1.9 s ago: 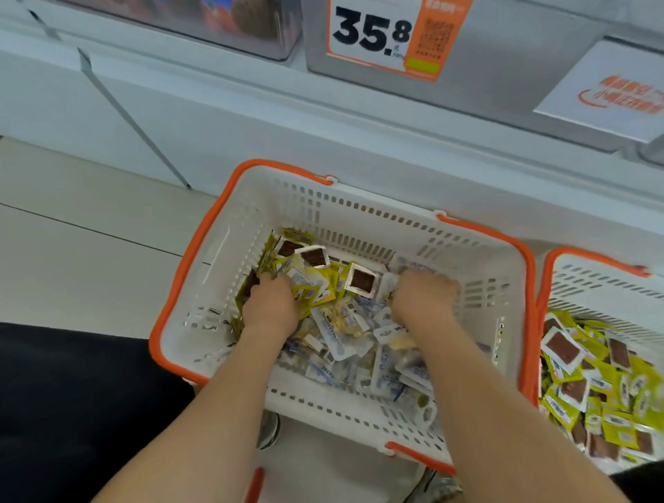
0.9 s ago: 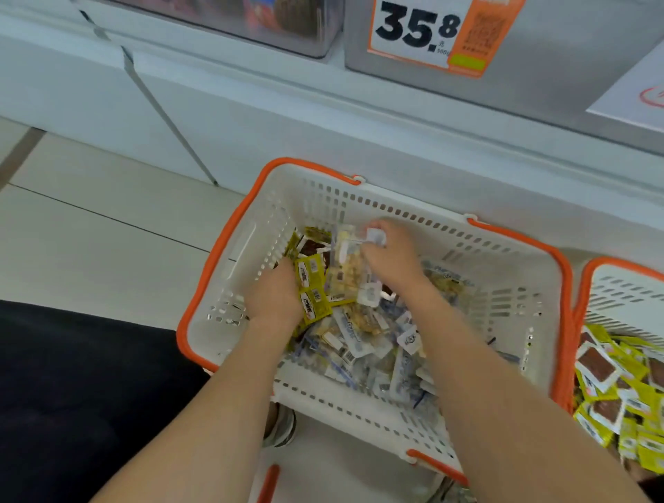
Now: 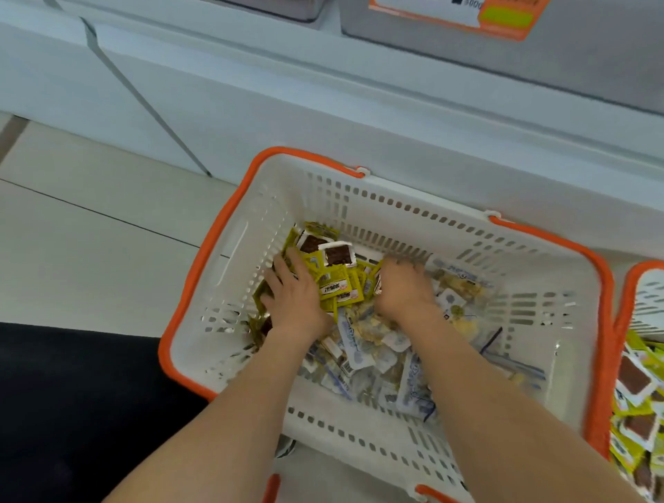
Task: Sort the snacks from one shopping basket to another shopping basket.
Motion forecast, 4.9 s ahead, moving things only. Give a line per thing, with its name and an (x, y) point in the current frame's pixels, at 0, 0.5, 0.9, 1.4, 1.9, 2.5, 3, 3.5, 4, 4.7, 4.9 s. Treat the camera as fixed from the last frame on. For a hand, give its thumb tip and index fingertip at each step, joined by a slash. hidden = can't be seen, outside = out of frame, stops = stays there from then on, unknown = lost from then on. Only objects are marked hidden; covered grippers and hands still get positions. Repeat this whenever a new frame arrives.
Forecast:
bunch of yellow snack packets: (334, 278) (339, 278) (333, 283) (334, 280) (356, 288) (534, 289) outside hidden hidden hidden hidden
left hand: (340, 318)/(289, 249) (339, 319)/(304, 248) (336, 326)/(312, 245) (335, 332)/(333, 278) (351, 333)/(355, 260) (536, 314)/(560, 259) outside (382, 348)/(369, 323) (303, 363)/(296, 299) (371, 322)/(329, 293) (391, 289)/(368, 306)
right hand: (386, 299)/(391, 269) (370, 283)/(379, 258) (317, 261)/(352, 241) (318, 303)/(347, 260) (340, 299)/(359, 260) (560, 267)/(532, 266) outside (450, 329)/(440, 329) (391, 347)/(402, 338) (419, 377)/(423, 346) (431, 372)/(426, 366)

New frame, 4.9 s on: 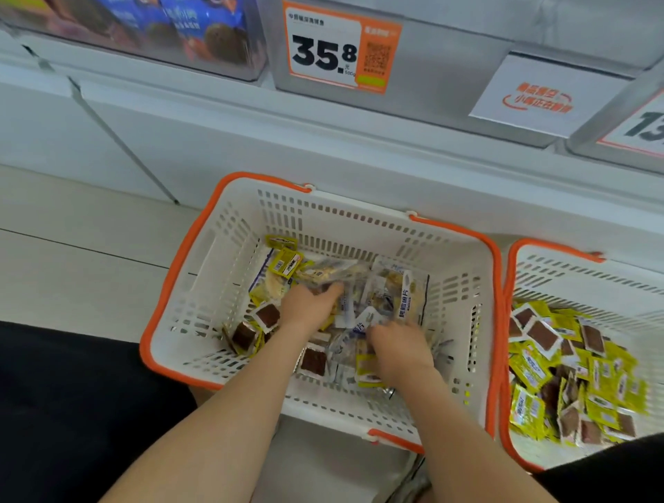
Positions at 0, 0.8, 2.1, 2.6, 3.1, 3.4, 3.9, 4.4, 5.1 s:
bunch of yellow snack packets: hidden (345, 282) (286, 315) (286, 321) (285, 310) (298, 305) (420, 286) (597, 373) hidden
left hand: (341, 282)/(325, 301) (338, 283)/(333, 257) (282, 347)/(241, 291) (292, 347)/(281, 328) (283, 319)/(281, 308) (300, 297)/(298, 296) (421, 254)/(399, 269) (611, 356)/(620, 340) (277, 331)/(288, 311)
right hand: (382, 350)/(378, 347) (391, 303)/(387, 254) (303, 314)/(306, 313) (297, 320)/(300, 320) (303, 308)/(304, 303) (319, 298)/(305, 297) (419, 267)/(406, 261) (608, 334)/(614, 359) (337, 334)/(331, 306)

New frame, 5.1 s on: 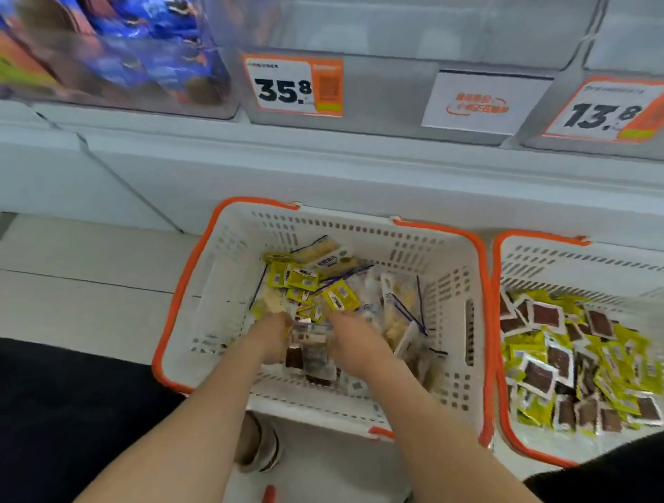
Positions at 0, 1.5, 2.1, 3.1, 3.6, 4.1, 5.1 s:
bunch of yellow snack packets: (301, 327) (290, 346) (279, 343) (281, 341) (284, 342) (285, 347) (347, 283)
left hand: (280, 344)/(290, 324) (287, 349)/(282, 339) (249, 366)/(254, 324) (263, 357)/(259, 320) (272, 363)/(271, 342) (279, 367)/(280, 346) (348, 288)/(350, 265)
right hand: (336, 341)/(329, 315) (340, 307)/(339, 280) (288, 359)/(292, 317) (274, 353)/(290, 320) (284, 343)/(296, 318) (294, 376)/(291, 335) (336, 311)/(335, 273)

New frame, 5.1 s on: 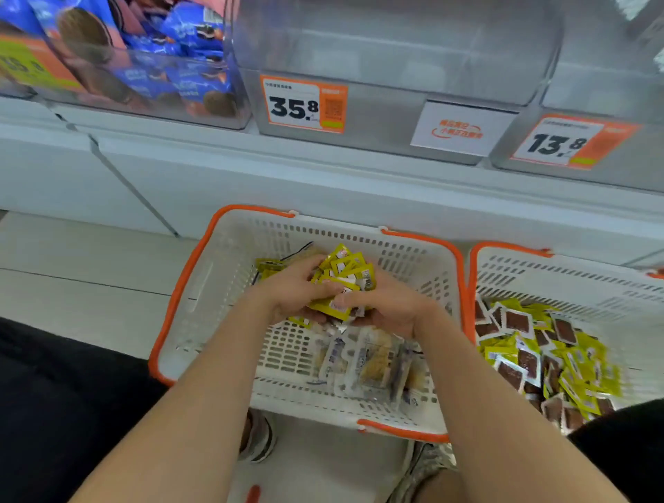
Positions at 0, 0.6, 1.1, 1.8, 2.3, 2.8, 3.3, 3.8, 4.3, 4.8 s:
bunch of yellow snack packets: (342, 283) (525, 358) hidden hidden hidden hidden hidden hidden hidden hidden
bunch of yellow snack packets: (270, 268) (270, 268) (270, 268) (300, 289) (311, 295) (299, 323) (304, 322) (303, 307) (297, 317) (290, 319)
left hand: (344, 287)/(346, 266) (478, 316)/(482, 318) (314, 308)/(295, 293) (309, 292)/(283, 274) (306, 312)/(308, 280) (273, 316)/(278, 310) (296, 341)/(299, 323) (293, 328)/(287, 322) (265, 334)/(264, 319) (272, 328)/(260, 315)
right hand: (333, 307)/(332, 274) (518, 314)/(561, 315) (351, 298)/(346, 288) (332, 283)/(320, 264) (343, 288)/(345, 280) (347, 318)/(344, 302) (320, 306)/(334, 310) (325, 318)/(314, 267) (332, 320)/(324, 277) (317, 317)/(317, 291)

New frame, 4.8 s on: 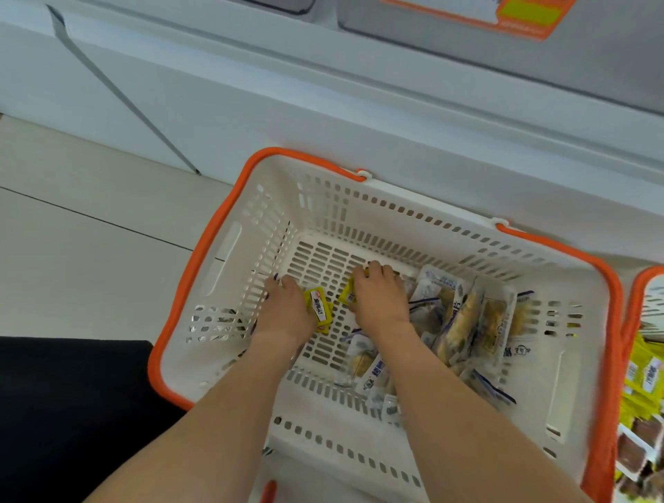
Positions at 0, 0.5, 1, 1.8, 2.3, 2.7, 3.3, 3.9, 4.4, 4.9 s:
white basket with orange handles: (643, 389) (643, 389) (643, 389) (643, 389) (643, 389) (643, 389) outside outside outside outside
bunch of yellow snack packets: (327, 306) (320, 303) (306, 293) (354, 263) (587, 324) outside hidden hidden hidden hidden
left hand: (304, 314)/(290, 295) (312, 306)/(293, 289) (298, 304)/(293, 284) (346, 267)/(351, 260) (573, 340)/(576, 315) outside (449, 405)/(427, 328) (445, 400)/(446, 351) (404, 406)/(361, 312) (383, 340)/(362, 299)
right hand: (359, 306)/(363, 273) (343, 287)/(336, 263) (320, 334)/(334, 300) (364, 273)/(377, 266) (583, 330)/(580, 283) outside (579, 385)/(644, 347) outside (399, 401)/(456, 313) (379, 356)/(414, 272)

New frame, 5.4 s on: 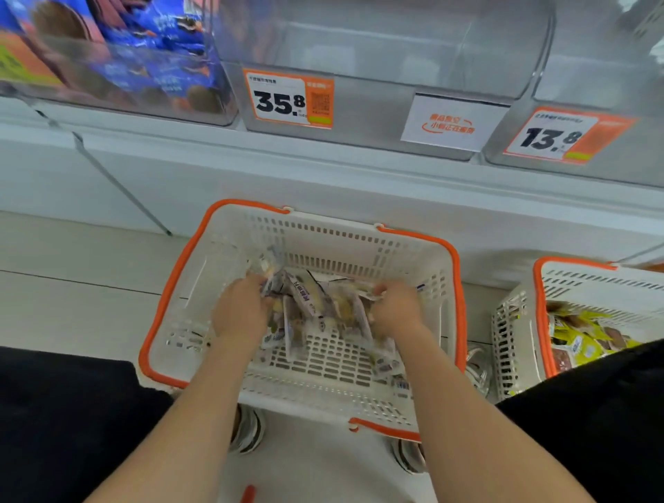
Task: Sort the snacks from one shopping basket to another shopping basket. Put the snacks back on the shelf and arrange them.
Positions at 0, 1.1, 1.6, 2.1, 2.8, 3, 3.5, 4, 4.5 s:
clear fish snack packet: hidden hidden (313, 322) (335, 256) (335, 63) (325, 4) outside outside (370, 29)
clear fish snack packet: hidden (360, 302) (370, 295) (357, 260) (404, 53) (436, 34) outside (367, 1) (375, 31)
clear plastic shelf bin: (373, 67) (373, 67) (373, 67) (373, 67) (373, 67) (373, 67) (373, 67) (373, 67) outside
left hand: (265, 296)/(263, 280) (329, 367)/(319, 329) (310, 319)/(308, 317) (319, 247)/(328, 240) outside/(303, 18) outside outside outside (340, 92)/(340, 75)
right hand: (378, 305)/(374, 292) (356, 337)/(350, 284) (370, 287)/(372, 293) (351, 233)/(353, 227) (373, 17)/outside outside (415, 9)/(422, 17) (376, 14)/outside (396, 37)/outside

